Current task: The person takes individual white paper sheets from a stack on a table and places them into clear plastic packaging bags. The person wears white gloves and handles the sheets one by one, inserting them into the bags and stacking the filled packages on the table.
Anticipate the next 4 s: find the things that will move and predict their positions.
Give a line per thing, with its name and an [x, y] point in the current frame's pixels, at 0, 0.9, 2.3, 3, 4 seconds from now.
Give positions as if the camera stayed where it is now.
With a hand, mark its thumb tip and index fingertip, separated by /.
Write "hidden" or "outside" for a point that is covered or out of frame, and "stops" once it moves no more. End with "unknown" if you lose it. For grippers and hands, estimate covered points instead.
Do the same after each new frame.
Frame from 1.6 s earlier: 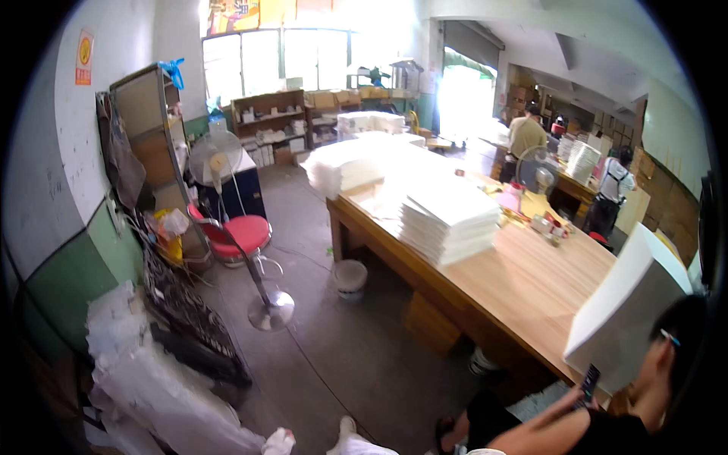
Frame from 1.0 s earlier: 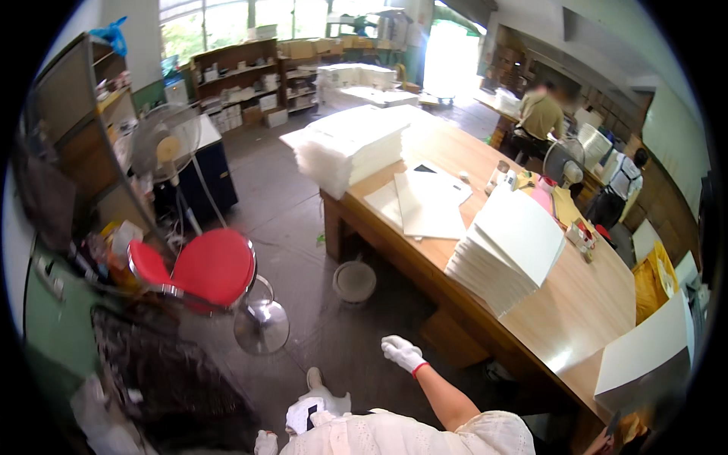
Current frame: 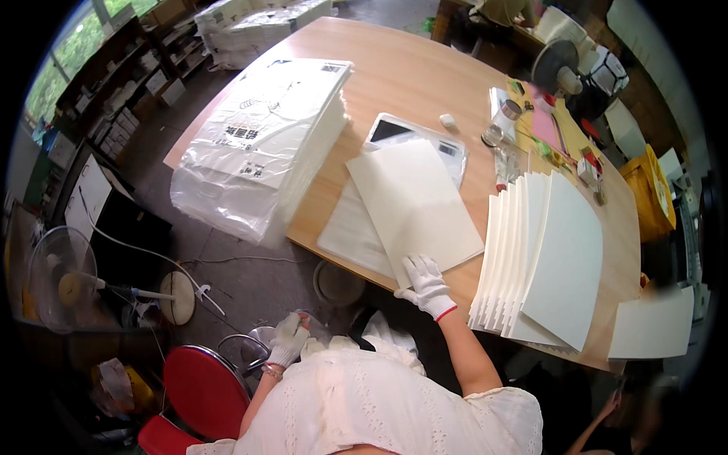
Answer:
white paper sheets: [415, 210] [381, 234] [416, 233] [460, 252] [465, 258]
clear printed plastic bag: [381, 199] [381, 199] [381, 199] [395, 188] [395, 189]
left hand: [305, 328]/[306, 320] [340, 262]/[336, 244] [375, 298]/[384, 276] [391, 243]/[389, 237] [389, 253]/[385, 245]
right hand: [400, 292]/[408, 259] [399, 318]/[408, 322] [396, 271]/[405, 272] [443, 297]/[446, 294] [443, 302]/[445, 299]

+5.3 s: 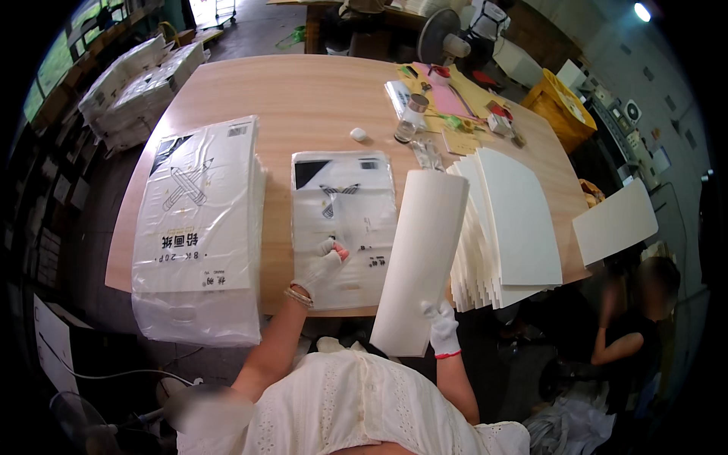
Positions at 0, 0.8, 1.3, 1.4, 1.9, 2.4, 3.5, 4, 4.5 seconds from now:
white paper sheets: [421, 262] [589, 128] [602, 194] [598, 202] [622, 264] [489, 255] [403, 289] [393, 287] [363, 272]
clear printed plastic bag: [344, 227] [499, 187] [560, 228] stops
left hand: [344, 254]/[345, 257] [332, 303]/[333, 297] [306, 317]/[306, 314] [311, 320]/[310, 316] [347, 286]/[343, 282] [360, 262]/[360, 266] [366, 230]/[370, 223] [354, 215]/[358, 202] [371, 268]/[378, 254]
right hand: [423, 303]/[421, 290] [599, 173]/[599, 159] [607, 213]/[611, 210] [604, 221]/[607, 217] [627, 287]/[630, 282] [482, 317]/[485, 300] [425, 329]/[426, 328] [426, 329]/[424, 322] [399, 247]/[416, 233]

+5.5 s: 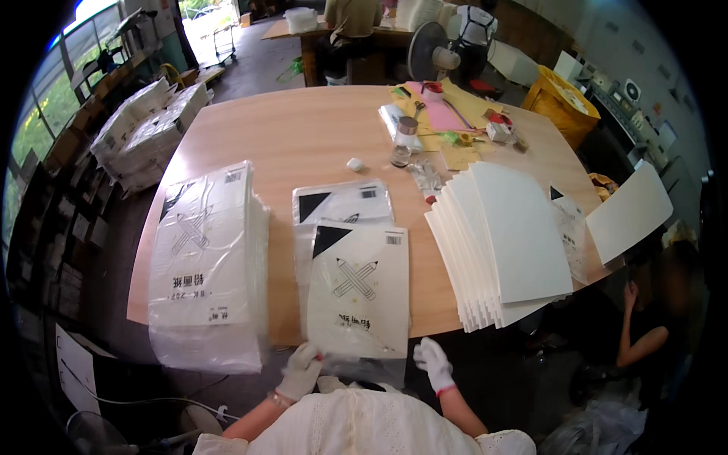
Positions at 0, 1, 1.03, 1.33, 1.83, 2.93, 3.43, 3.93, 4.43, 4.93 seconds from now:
white paper sheets: [358, 290] [204, 244] [206, 243] [190, 245] stops
white paper sheets: [523, 231] [523, 231] [523, 231] [523, 231] [523, 231] [523, 231] [523, 231] [551, 241] [499, 333] [445, 349]
clear printed plastic bag: [358, 296] [209, 256] [211, 254] [193, 257] [187, 255] stops
clear printed plastic bag: [339, 207] [339, 207] [339, 207] [339, 207] [339, 207] [345, 259] [350, 272] [375, 282] [366, 282] [354, 274]
left hand: [319, 362]/[320, 359] [156, 242]/[163, 248] [164, 234]/[170, 241] [167, 223]/[173, 231] [217, 369]/[202, 354] [356, 280]/[357, 284] [373, 267]/[372, 245] [404, 332]/[411, 313] [422, 367]/[440, 341] [386, 304]/[383, 277]
right hand: [417, 354]/[414, 345] [252, 207]/[251, 215] [250, 202]/[248, 210] [221, 210]/[236, 219] [288, 368]/[291, 352] [369, 295]/[372, 288] [361, 287]/[359, 279] [521, 283]/[526, 272] [510, 356]/[494, 344] [445, 389]/[455, 378]

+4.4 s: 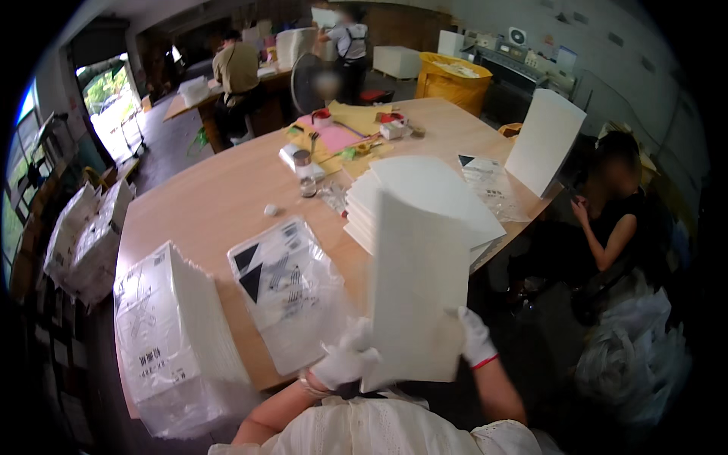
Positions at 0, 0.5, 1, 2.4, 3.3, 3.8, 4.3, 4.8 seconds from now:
white paper sheets: [417, 290] [393, 326] [325, 319] [315, 316] [149, 325] stops
clear printed plastic bag: [298, 301] [289, 301] [284, 283] [315, 323] [152, 339] stops
clear printed plastic bag: hidden hidden hidden [256, 255] [256, 255] [288, 291] [278, 292] [284, 294]
left hand: [383, 355]/[387, 326] [330, 317]/[317, 295] [336, 330]/[338, 315] [300, 378]/[302, 377] [281, 410]/[278, 408] [315, 326]/[314, 329] [306, 307]/[310, 308] [295, 292]/[291, 283]
right hand: [463, 310]/[444, 307] [422, 367]/[426, 353] [355, 290]/[359, 278] [369, 343]/[361, 345] [310, 380]/[308, 381] [342, 348]/[338, 349] [330, 304]/[331, 308] [312, 314]/[307, 299]

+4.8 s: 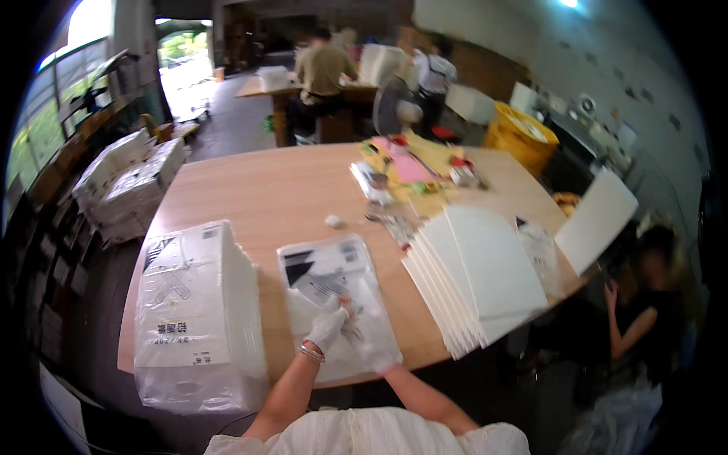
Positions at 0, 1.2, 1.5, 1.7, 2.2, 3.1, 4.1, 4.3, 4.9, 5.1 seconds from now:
white paper sheets: [496, 264] [460, 342] [471, 328] [404, 361] [366, 347] [352, 334] [184, 291] stops
clear printed plastic bag: [339, 309] [350, 307] [350, 307] [346, 311] [341, 292] [352, 342] [184, 306] stops
clear printed plastic bag: hidden hidden hidden hidden hidden [323, 262] [323, 262] [337, 307] [338, 303] [347, 304]
left hand: [348, 309]/[345, 299] [412, 380]/[418, 360] [404, 391]/[407, 363] [362, 333]/[354, 305] [357, 350]/[366, 338] [313, 400]/[315, 399] [325, 390]/[322, 383] [348, 357]/[341, 351] [315, 300]/[319, 300] [340, 303]/[343, 294]
right hand: [356, 334]/[357, 319] [498, 365]/[491, 361] [439, 383]/[452, 367] [431, 402]/[432, 391] [404, 324]/[410, 317] [414, 403]/[410, 391] [361, 384]/[356, 383] [390, 383]/[387, 382] [378, 331]/[380, 325] [351, 330]/[347, 321]

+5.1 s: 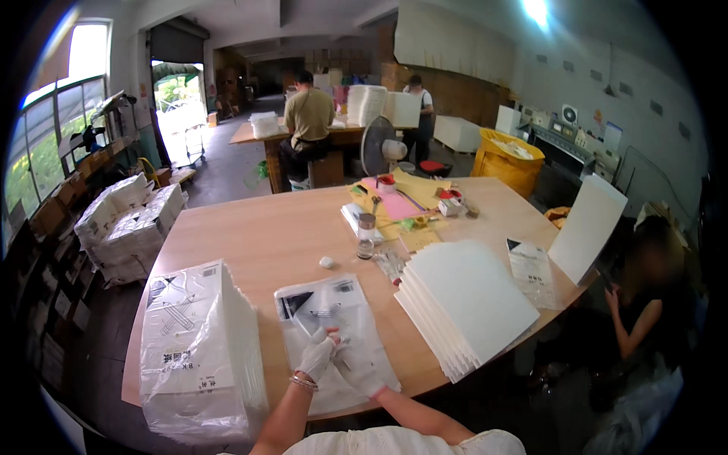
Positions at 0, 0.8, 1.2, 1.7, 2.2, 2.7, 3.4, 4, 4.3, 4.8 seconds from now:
white paper sheets: [478, 293] [473, 287] [441, 366] [378, 386] [363, 380] [354, 383] [334, 356] [181, 334] stops
clear printed plastic bag: [336, 339] [338, 347] [338, 347] [327, 343] [339, 330] [356, 388] [336, 364] [181, 348] stops
clear printed plastic bag: hidden hidden hidden hidden hidden [260, 366] [260, 366] [260, 366] [260, 366] [304, 358]
left hand: [330, 338]/[333, 330] [413, 391]/[419, 382] [394, 412]/[397, 384] [341, 366]/[328, 347] [353, 377]/[357, 366] [325, 439]/[323, 428] [307, 417]/[308, 415] [210, 444]/[208, 439] [347, 405]/[341, 399] [337, 371]/[336, 376]
right hand: [344, 364]/[339, 355] [481, 345]/[483, 336] [481, 386]/[472, 383] [418, 412]/[414, 406] [395, 352]/[399, 339] [408, 419]/[406, 400] [371, 393]/[365, 389] [293, 424]/[288, 425] [400, 412]/[398, 413] [347, 374]/[345, 376]

